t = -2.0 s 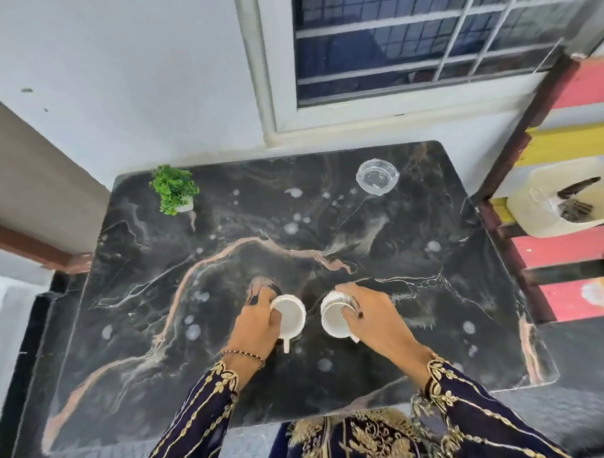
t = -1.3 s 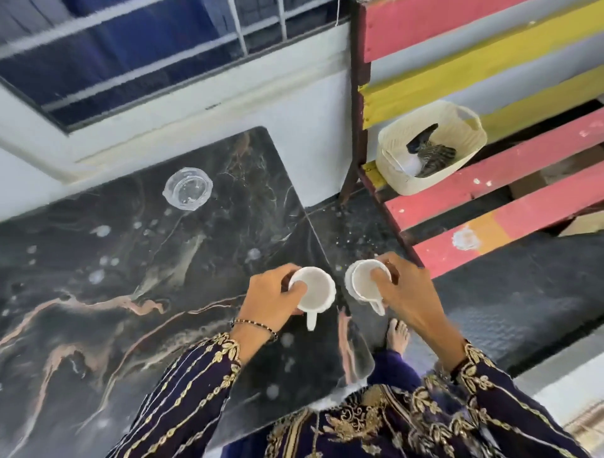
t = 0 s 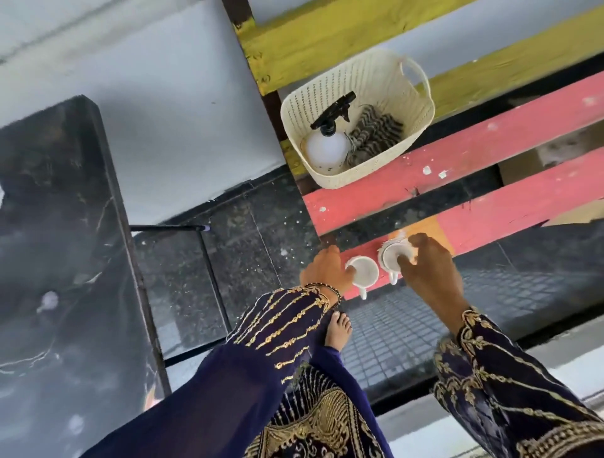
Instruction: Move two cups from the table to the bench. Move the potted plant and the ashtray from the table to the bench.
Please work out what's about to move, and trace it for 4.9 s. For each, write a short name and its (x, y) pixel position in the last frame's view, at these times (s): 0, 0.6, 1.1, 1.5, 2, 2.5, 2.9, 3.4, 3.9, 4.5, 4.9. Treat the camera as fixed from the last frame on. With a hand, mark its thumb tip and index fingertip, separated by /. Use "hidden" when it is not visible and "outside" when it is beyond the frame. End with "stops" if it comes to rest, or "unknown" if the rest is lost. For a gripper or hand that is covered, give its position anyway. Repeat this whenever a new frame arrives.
small green potted plant: outside outside outside outside outside outside outside (358, 146) (462, 161) (461, 152) (461, 150)
clear glass ashtray: outside outside outside outside outside outside (125, 195) (392, 194) (471, 229) (474, 222) (480, 215)
left hand: (352, 267)/(338, 257) (103, 271)/(107, 248) outside outside outside outside outside (341, 152)/(354, 139) (447, 157)/(460, 157) (452, 158)/(464, 149) (453, 162)/(463, 139)
right hand: (400, 256)/(410, 242) (109, 264)/(118, 245) outside outside outside outside (133, 193)/(134, 208) (415, 199)/(415, 203) (491, 238)/(490, 245) (495, 234)/(493, 237) (489, 216)/(502, 213)

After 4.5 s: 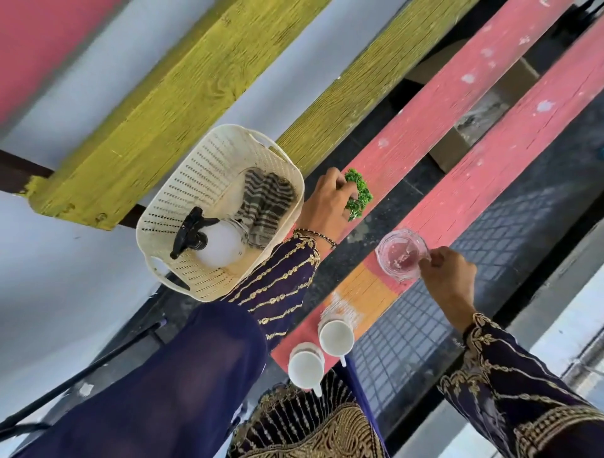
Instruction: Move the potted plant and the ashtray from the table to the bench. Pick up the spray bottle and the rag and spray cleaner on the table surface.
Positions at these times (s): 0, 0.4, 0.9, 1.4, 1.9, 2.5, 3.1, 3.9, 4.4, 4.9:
clear glass ashtray: (402, 255) (401, 257) (365, 279) (365, 279) (365, 279) (365, 279) hidden hidden hidden hidden
white spray bottle with black trigger: (212, 240) (212, 240) (212, 240) (209, 240) (237, 203) (214, 226) outside outside outside outside
grey striped rag: (264, 206) (264, 206) (264, 206) (264, 206) (250, 230) (212, 240) outside hidden outside outside
left hand: (344, 213)/(351, 199) (344, 222)/(344, 193) (224, 253)/(233, 243) (166, 274)/(178, 267) (254, 232)/(231, 236) (188, 221)/(193, 233) outside unknown
right hand: (426, 262)/(426, 264) (410, 254)/(424, 241) (268, 257)/(273, 225) (189, 239)/(218, 213) (213, 200)/(243, 167) (172, 230)/(216, 166) unknown

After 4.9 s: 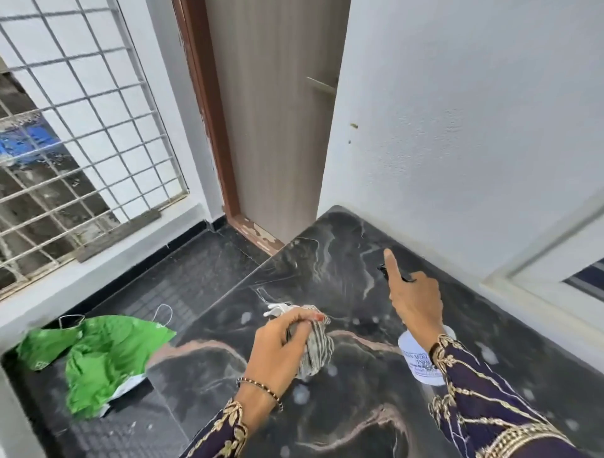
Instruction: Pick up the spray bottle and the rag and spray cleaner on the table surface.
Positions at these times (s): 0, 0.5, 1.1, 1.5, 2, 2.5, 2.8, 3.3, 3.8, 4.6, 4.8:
white spray bottle with black trigger: (423, 349) (397, 368) outside outside outside outside (535, 435) outside outside hidden hidden
grey striped rag: (310, 342) (257, 374) outside outside outside outside (376, 435) outside outside outside outside
left hand: (307, 322)/(327, 320) (253, 349)/(271, 342) outside outside outside (325, 436)/(348, 433) (348, 393)/(370, 389) (372, 417)/(399, 415) outside outside outside
right hand: (387, 252)/(397, 288) (368, 271)/(371, 305) (285, 350)/(314, 393) (329, 425)/outside outside (479, 351)/(472, 406) (499, 309)/(485, 353) (595, 369)/(562, 414) outside outside outside

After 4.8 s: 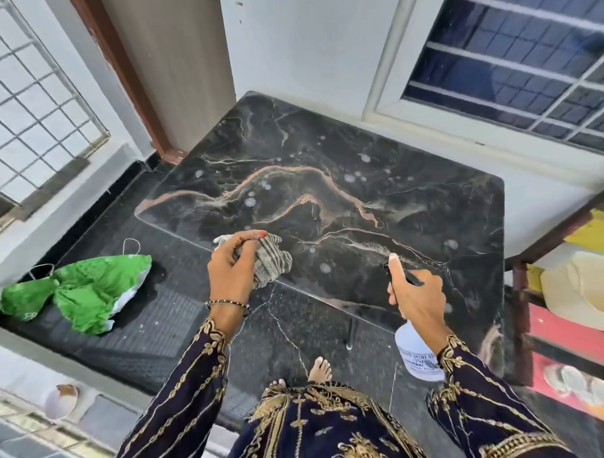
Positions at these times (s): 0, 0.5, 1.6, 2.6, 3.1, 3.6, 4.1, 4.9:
white spray bottle with black trigger: (418, 344) (480, 409) (533, 257) (561, 299) (591, 435) (602, 435) outside (592, 289)
grey striped rag: (265, 259) (321, 262) (454, 215) (472, 231) (447, 289) (485, 296) outside (594, 250)
left hand: (253, 242)/(267, 234) (314, 243)/(328, 239) (440, 203)/(454, 196) (459, 218)/(476, 212) (435, 269)/(453, 264) (476, 273)/(494, 270) (602, 249)/outside (587, 240)/(602, 239)
right hand: (393, 254)/(387, 288) (475, 301)/(455, 332) (511, 188)/(504, 225) (538, 228)/(526, 257) (554, 333)/(538, 367) (571, 333)/(551, 365) outside (588, 281)/outside

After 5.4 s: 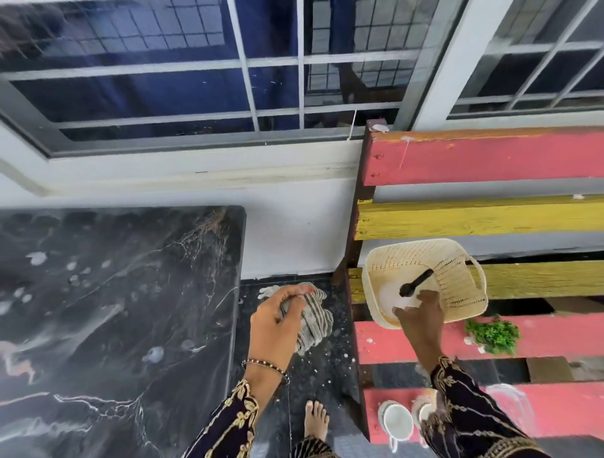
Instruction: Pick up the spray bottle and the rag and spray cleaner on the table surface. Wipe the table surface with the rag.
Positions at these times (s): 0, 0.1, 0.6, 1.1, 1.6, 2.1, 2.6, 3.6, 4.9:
grey striped rag: (309, 317) (300, 329) outside outside outside outside outside outside outside
left hand: (299, 297)/(313, 289) (290, 307)/(303, 300) outside outside outside outside outside outside outside
right hand: (396, 314)/(418, 299) (383, 319)/(399, 303) outside outside outside outside outside outside outside

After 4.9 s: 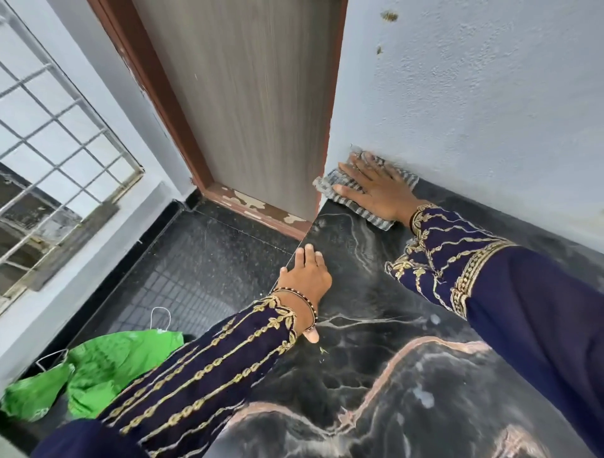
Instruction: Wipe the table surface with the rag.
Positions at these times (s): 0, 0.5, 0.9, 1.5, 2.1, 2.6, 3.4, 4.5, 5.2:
grey striped rag: (368, 188) (408, 210) (370, 320) outside (430, 396) (459, 231) (491, 295) outside (550, 310)
left hand: (308, 332)/(315, 247) (307, 334)/(315, 246) (309, 363)/(308, 296) outside/(269, 449) outside/(366, 353) (403, 368)/(370, 267) (414, 373)/(377, 277) outside (530, 417)/(466, 302)
right hand: (340, 190)/(342, 162) (373, 218)/(382, 180) (322, 343)/(329, 279) outside (395, 415)/(380, 362) (437, 240)/(426, 204) (456, 301)/(458, 259) outside (523, 322)/(506, 276)

